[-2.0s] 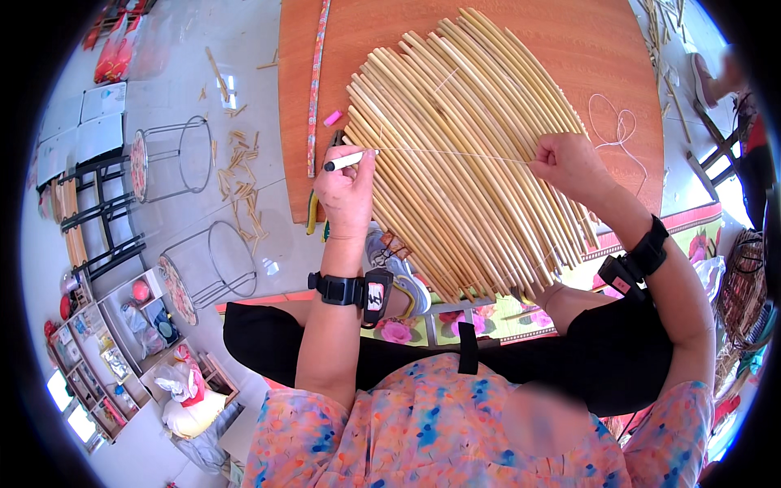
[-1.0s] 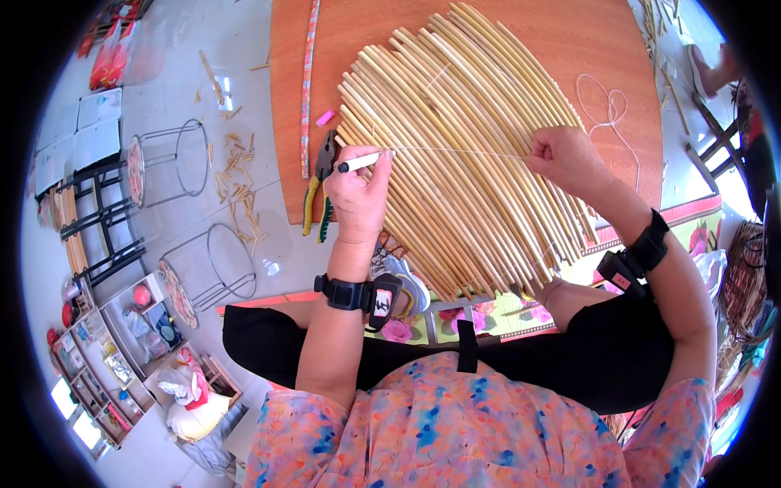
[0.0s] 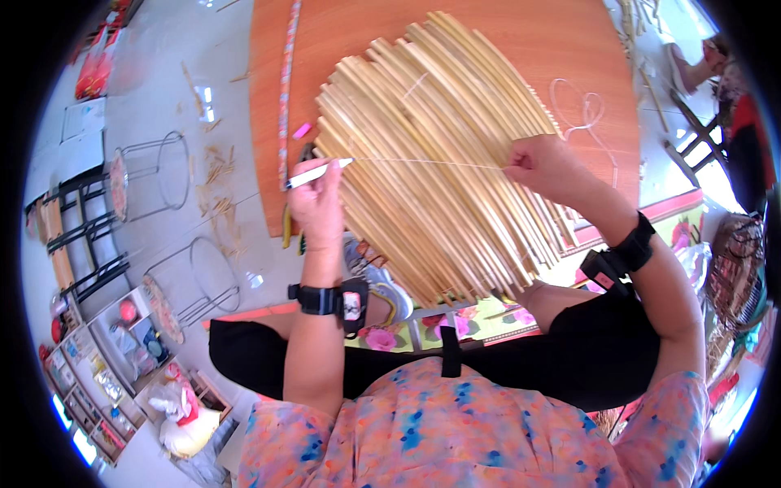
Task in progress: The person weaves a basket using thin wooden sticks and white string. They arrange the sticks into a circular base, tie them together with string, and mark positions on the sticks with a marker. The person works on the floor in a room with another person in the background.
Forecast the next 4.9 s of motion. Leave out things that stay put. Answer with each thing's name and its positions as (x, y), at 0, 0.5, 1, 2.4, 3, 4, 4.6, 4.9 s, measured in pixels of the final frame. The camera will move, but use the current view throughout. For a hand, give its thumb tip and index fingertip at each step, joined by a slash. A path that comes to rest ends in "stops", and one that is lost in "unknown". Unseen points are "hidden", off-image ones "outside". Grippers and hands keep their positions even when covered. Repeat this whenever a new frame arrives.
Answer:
long white string: (498, 168) (553, 169) (558, 168) (554, 170) (562, 172) stops
left hand: (334, 162)/(329, 163) (324, 164)/(324, 163) (317, 164)/(319, 164) (315, 166)/(315, 163) (328, 167)/(324, 165) (345, 163)/(338, 165) stops
right hand: (512, 171)/(520, 170) (566, 172)/(572, 173) (568, 176)/(574, 175) (568, 175)/(573, 175) (577, 175)/(585, 179) stops

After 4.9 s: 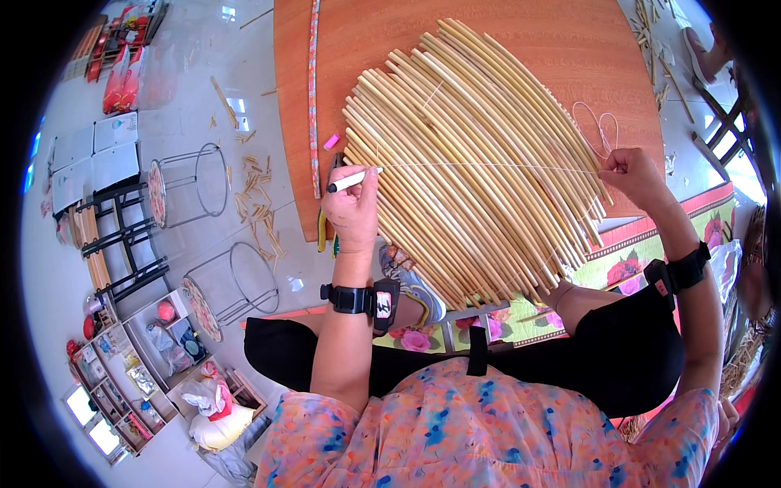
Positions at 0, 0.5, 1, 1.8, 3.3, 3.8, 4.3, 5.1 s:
white marker with black end: (351, 179) (354, 180) (360, 178) (372, 177) (385, 176) (397, 174) (399, 173) (426, 174)
left hand: (373, 170)/(365, 170) (377, 170)/(370, 170) (383, 170)/(376, 170) (396, 168)/(387, 167) (410, 170)/(399, 169) (420, 169)/(411, 167) (423, 170)/(412, 165) (452, 171)/(441, 167)

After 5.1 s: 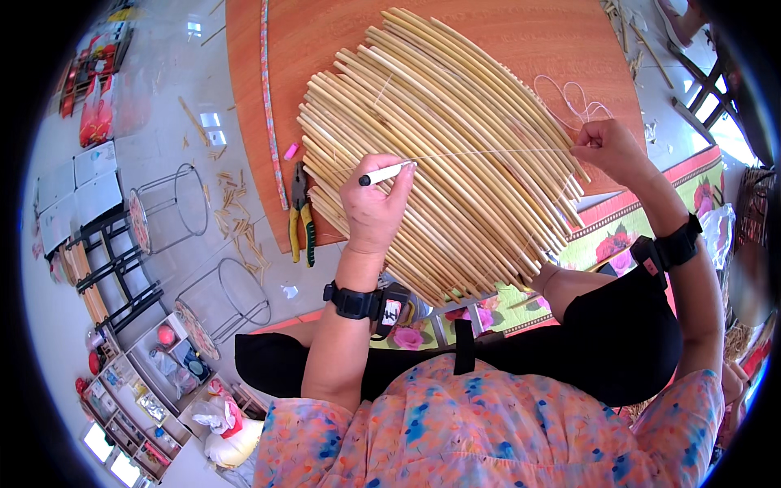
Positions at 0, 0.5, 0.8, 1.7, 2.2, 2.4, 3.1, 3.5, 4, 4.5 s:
white marker with black end: (386, 173) (385, 172) (384, 169) (394, 166) (404, 165) (391, 161) (438, 161) (429, 159) (462, 156) (472, 152)
left hand: (411, 167)/(399, 164) (410, 165)/(398, 162) (416, 162)/(403, 156) (421, 161)/(412, 155) (426, 161)/(419, 155) (421, 156)/(411, 151) (463, 158)/(453, 154) (458, 156)/(447, 148) (489, 157)/(480, 147) (497, 155)/(487, 146)

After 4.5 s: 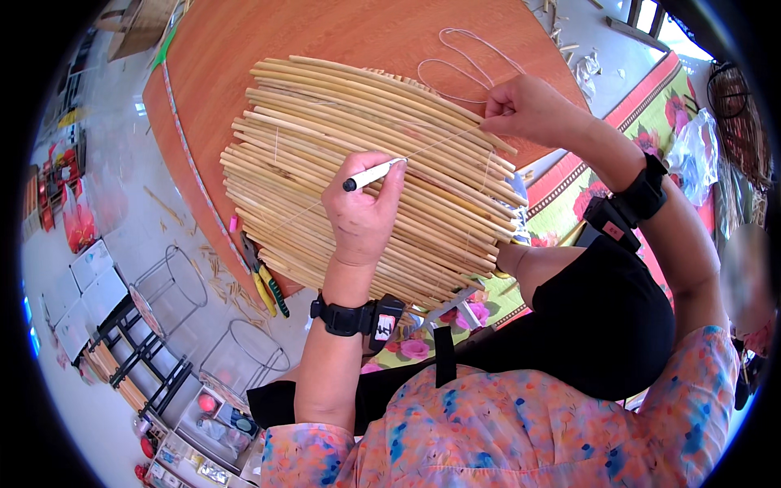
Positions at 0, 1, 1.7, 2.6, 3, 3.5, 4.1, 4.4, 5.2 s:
white marker with black end: (373, 173) (412, 145) (422, 141) (437, 133) (434, 128) (442, 120) (442, 113) (403, 115) (395, 152)
left hand: (401, 165)/(387, 161) (443, 140)/(431, 134) (453, 137)/(441, 131) (467, 132)/(455, 123) (462, 126)/(452, 118) (470, 122)/(460, 115) (469, 118)/(456, 117) (440, 113)/(425, 111) (427, 150)/(416, 141)

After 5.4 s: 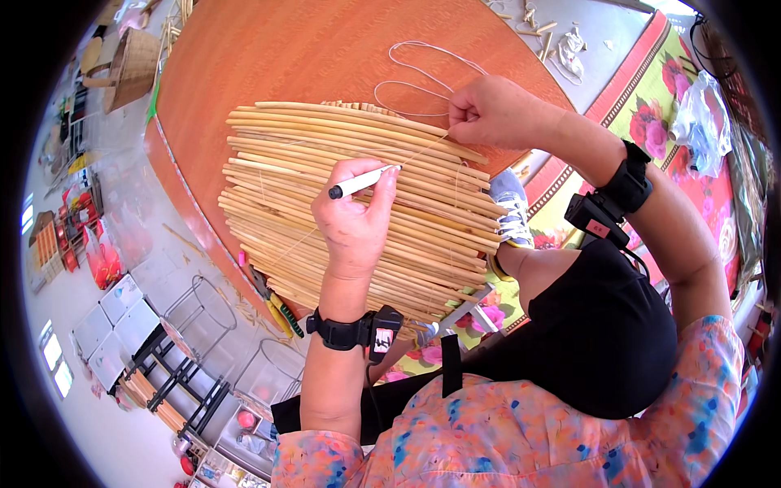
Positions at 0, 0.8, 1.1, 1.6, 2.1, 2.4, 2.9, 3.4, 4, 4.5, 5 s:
white marker with black end: (362, 182) (366, 183) (373, 178) (343, 189) (338, 204) (352, 199) (328, 209) (327, 218) (324, 222) (336, 213) (327, 225)
left hand: (392, 172)/(380, 166) (396, 172)/(385, 165) (402, 169)/(389, 164) (376, 175)/(362, 168) (368, 192)/(353, 184) (380, 187)/(367, 181) (357, 195)/(342, 187) (355, 205)/(339, 198) (351, 207)/(338, 202) (362, 201)/(350, 195) (352, 212)/(338, 206)

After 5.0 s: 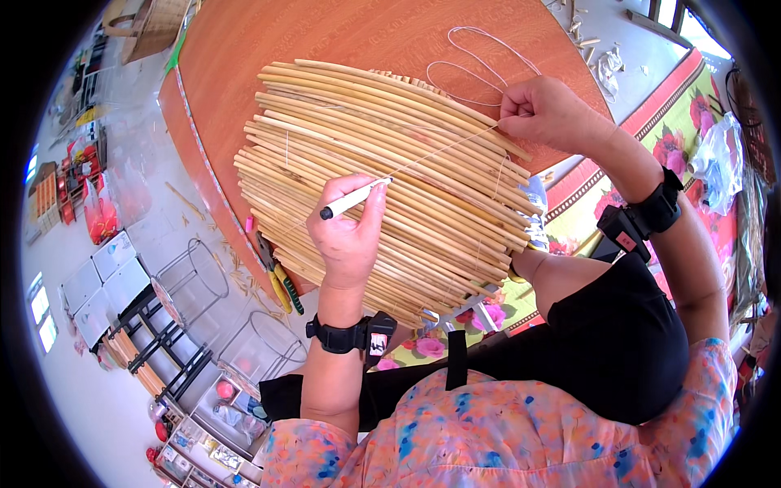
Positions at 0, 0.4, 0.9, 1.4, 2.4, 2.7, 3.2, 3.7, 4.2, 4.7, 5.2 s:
white marker with black end: (354, 198) (361, 192) (349, 205) (358, 199) (336, 210) (319, 219) (315, 224) (317, 223) (292, 238) (297, 237) (302, 232)
long white string: (491, 128) (490, 128) (490, 128) (492, 127) (499, 126) (498, 126) (499, 125) (499, 125) (501, 124) stops
left hand: (382, 189)/(369, 180) (391, 183)/(377, 176) (375, 194)/(362, 188) (386, 187)/(373, 180) (361, 198)/(350, 191) (346, 205)/(331, 199) (338, 211)/(326, 206) (342, 211)/(328, 206) (314, 222)/(302, 218) (317, 223)/(308, 221) (322, 217)/(312, 214)

